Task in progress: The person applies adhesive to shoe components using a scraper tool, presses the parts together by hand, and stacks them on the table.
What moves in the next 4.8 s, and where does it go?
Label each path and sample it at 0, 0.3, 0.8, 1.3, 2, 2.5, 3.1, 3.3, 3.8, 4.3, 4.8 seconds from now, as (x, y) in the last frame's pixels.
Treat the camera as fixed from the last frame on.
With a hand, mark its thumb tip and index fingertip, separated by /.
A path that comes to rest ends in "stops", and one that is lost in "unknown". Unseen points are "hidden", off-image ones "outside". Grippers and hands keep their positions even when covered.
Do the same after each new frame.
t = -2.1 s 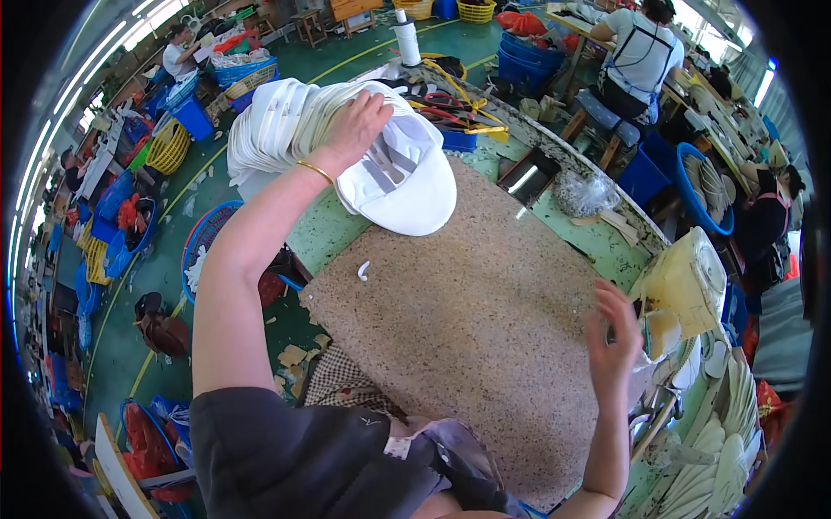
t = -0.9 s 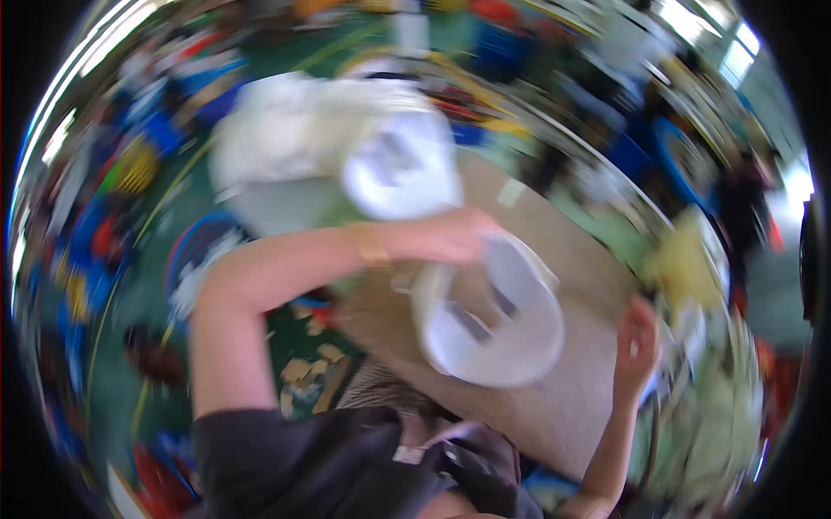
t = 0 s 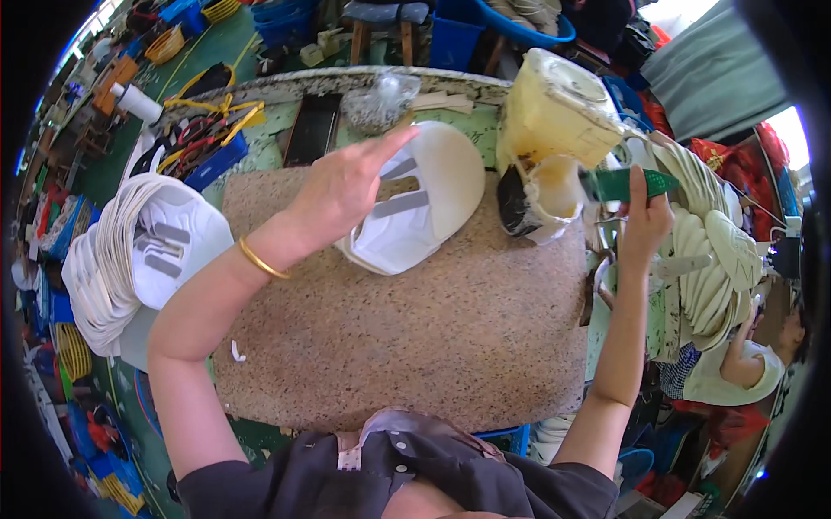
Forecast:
green glue scraper: (631, 184) (481, 212) (409, 207) (464, 202) (376, 253) (606, 198) (448, 182) (421, 211) (327, 300) (349, 244) (359, 266)
white shoe upper: (413, 197) (400, 196) (385, 194) (392, 197) (360, 229) (329, 168) (382, 206) (341, 228) (259, 265) (258, 285) (265, 281)
left hand: (367, 173)/(396, 146) (377, 177)/(401, 151) (374, 170)/(405, 146) (379, 190)/(408, 158) (336, 240)/(327, 221) (313, 180)/(310, 155) (367, 206)/(374, 176) (334, 239)/(338, 218) (249, 299)/(236, 279) (262, 311)/(245, 289) (263, 309)/(246, 282)
right hand: (634, 167)/(624, 183) (487, 199)/(482, 209) (399, 208)/(407, 208) (437, 212)/(436, 214) (391, 257)/(374, 241) (602, 198)/(606, 206) (436, 194)/(439, 197) (412, 217)/(410, 210) (327, 307)/(327, 297) (343, 254)/(354, 258) (353, 269)/(356, 270)

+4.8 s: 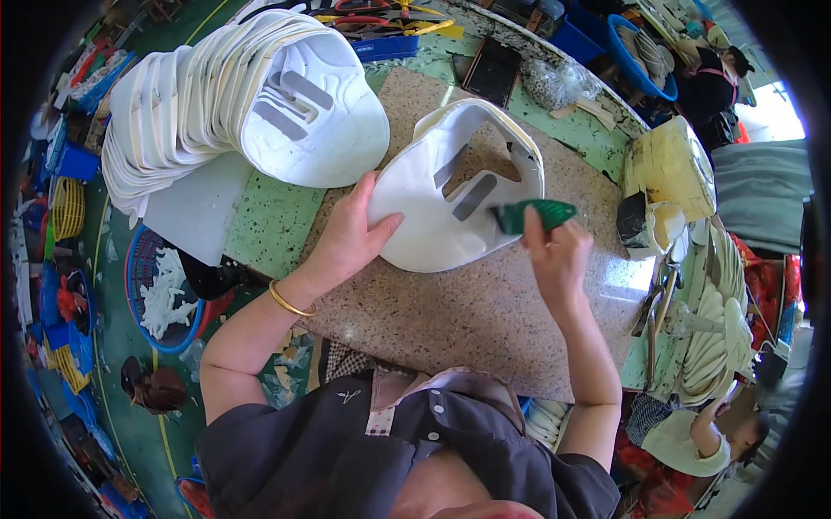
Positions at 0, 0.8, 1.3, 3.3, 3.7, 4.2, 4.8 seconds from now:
green glue scraper: (532, 215) (657, 300) (665, 239) (634, 242) (583, 248) (569, 244) (671, 219)
white shoe upper: (454, 188) (609, 121) stops
white shoe upper: (313, 109) (313, 109) (304, 126) (542, 203) (541, 208) (535, 204) (494, 200)
left hand: (400, 215)/(388, 178) (580, 121)/(574, 95) (300, 78)/(311, 70) (557, 149)/(579, 142) (557, 155)/(574, 157) (553, 155)/(566, 154) (555, 144)/(573, 187)
right hand: (526, 216)/(524, 218) (675, 307)/(663, 305) (679, 244)/(676, 248) (662, 247)/(655, 249) (597, 250)/(591, 248) (582, 247)/(581, 245) (683, 226)/(681, 245)

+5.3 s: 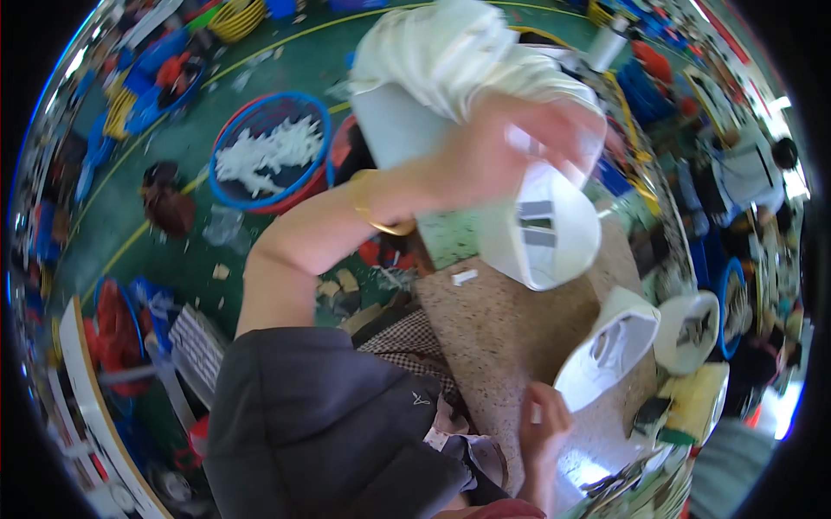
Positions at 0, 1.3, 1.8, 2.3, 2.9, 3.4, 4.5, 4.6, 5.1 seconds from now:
green glue scraper: (675, 436) (675, 436) (675, 436) (675, 436) (675, 436) (675, 436) (675, 436) (675, 436) (665, 412)
white shoe upper: (608, 348) (608, 348) (608, 348) (608, 348) (608, 348) (604, 339) (602, 339) (602, 339) (591, 344)
white toe reinforcement piece: hidden (394, 118) (405, 132) (435, 173) (602, 406) (592, 381) stops
small white scrap strip: (464, 276) (464, 276) (464, 276) (464, 276) hidden hidden (584, 444) (556, 446) (505, 478)
left hand: (549, 151)/(578, 143) (418, 133)/(411, 129) (383, 132)/(387, 131) (383, 203)/(397, 191) (584, 364)/(601, 355) (567, 339)/(579, 341) (585, 406)/(613, 408) (577, 445)/(595, 447) (648, 332)/(655, 334)
right hand: (536, 396)/(539, 388) (433, 318)/(433, 302) (419, 315)/(416, 296) (438, 312)/(449, 283) (592, 419)/(615, 411) (578, 394)/(596, 383) (597, 465)/(608, 450) (600, 476)/(604, 464) (690, 424)/(682, 432)

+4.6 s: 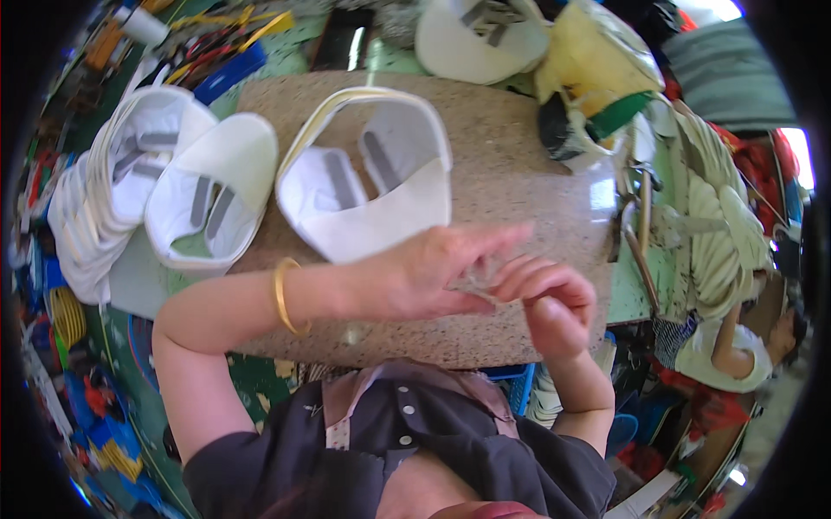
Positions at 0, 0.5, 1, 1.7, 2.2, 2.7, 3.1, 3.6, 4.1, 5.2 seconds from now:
green glue scraper: (619, 114) (591, 100) (557, 143) (435, 172) (518, 173) (561, 136) (441, 139) (401, 229) (422, 159) (578, 206)
white shoe upper: (366, 175) (361, 195) (427, 120) (426, 119) (435, 119) (484, 101) (422, 111) (300, 216) (270, 227) (440, 21)
white toe reinforcement piece: (390, 223) (390, 223) (469, 86) (461, 85) (496, 83) hidden hidden hidden hidden hidden
small white scrap strip: (483, 293) (484, 364) stops
left hand: (477, 291)/(507, 263) (402, 98)/(414, 86) (377, 107)/(405, 71) (401, 104)/(428, 65) (450, 54)/(442, 41) (457, 89)/(453, 65) (375, 137)/(371, 108) (257, 246)/(227, 214) (253, 264)/(225, 236) (376, 45)/(347, 19)
right hand: (545, 297)/(530, 281) (621, 87)/(627, 102) (590, 123)/(582, 128) (449, 146)/(453, 140) (558, 159)/(558, 158) (602, 122)/(590, 128) (454, 128)/(458, 128) (386, 233)/(384, 227) (355, 193)/(359, 189) (621, 222)/(608, 220)

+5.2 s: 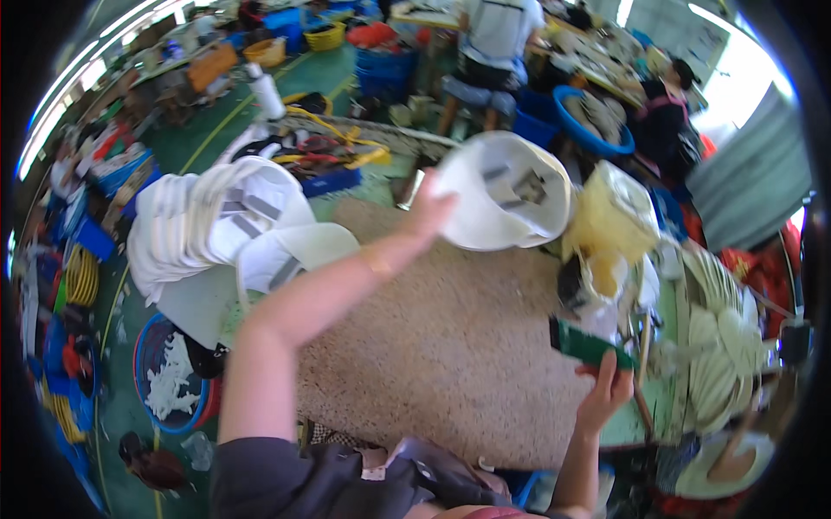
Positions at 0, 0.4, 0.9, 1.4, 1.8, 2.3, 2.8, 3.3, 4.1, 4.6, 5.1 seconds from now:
green glue scraper: (591, 348) (597, 346) (616, 313) (626, 269) (517, 307) (449, 307) (496, 326) (465, 338) (396, 332) (342, 339) (358, 347)
white shoe upper: (296, 263) (303, 286) (295, 302) (480, 300) (467, 295) (464, 295) (463, 300) (478, 306) (335, 311) (327, 305) (335, 303)
left hand: (451, 199)/(433, 170) (313, 253)/(301, 228) (262, 277)/(261, 259) (468, 250)/(491, 239) (473, 242)/(491, 240) (468, 245)/(486, 243) (492, 256)/(501, 243) (446, 296)/(448, 281) (296, 314)/(284, 293) (299, 331)/(282, 312) (297, 330)/(286, 309)
right hand: (612, 352)/(603, 352) (618, 350)/(607, 352) (628, 320)/(624, 317) (634, 264)/(631, 275) (539, 296)/(533, 303) (458, 310)/(466, 310) (495, 330)/(496, 329) (482, 338)/(480, 333) (403, 353)/(397, 339) (370, 329)/(380, 335) (360, 347)/(364, 350)

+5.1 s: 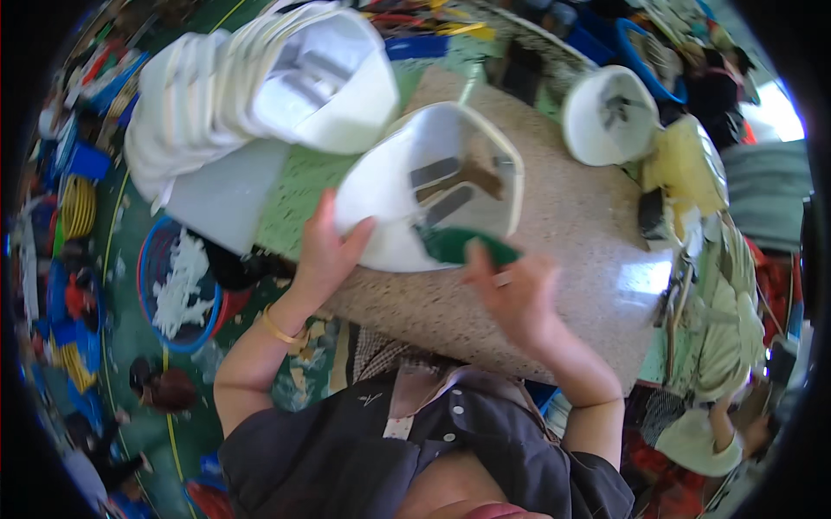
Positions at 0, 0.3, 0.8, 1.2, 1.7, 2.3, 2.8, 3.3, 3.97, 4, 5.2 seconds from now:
green glue scraper: (467, 247) (661, 285) (656, 303) (660, 283) (679, 223) (587, 200) (536, 181) (555, 210) (501, 241) (502, 246) (421, 222)
white shoe upper: (431, 189) (508, 126) (588, 90) (567, 78) stops
white shoe upper: (325, 80) (325, 80) (325, 80) (339, 88) (568, 173) (557, 175) (546, 169) (540, 170) (545, 180) (535, 176) (408, 205)
left hand: (368, 222)/(352, 195) (441, 128)/(428, 89) (522, 52)/(499, 22) (345, 60)/(350, 53) (521, 110)/(529, 95) (556, 120)/(575, 121) (554, 119)/(570, 119) (584, 124)/(579, 117) (491, 204)/(491, 185) (481, 211)/(483, 191) (355, 236)/(340, 218)
right hand: (470, 247)/(475, 251) (680, 299)/(668, 296) (676, 314)/(663, 315) (680, 292)/(668, 290) (690, 222)/(683, 230) (611, 198)/(597, 201) (546, 181)/(548, 185) (570, 209)/(565, 210) (548, 233)/(544, 221) (541, 243)/(535, 231) (447, 235)/(453, 233)

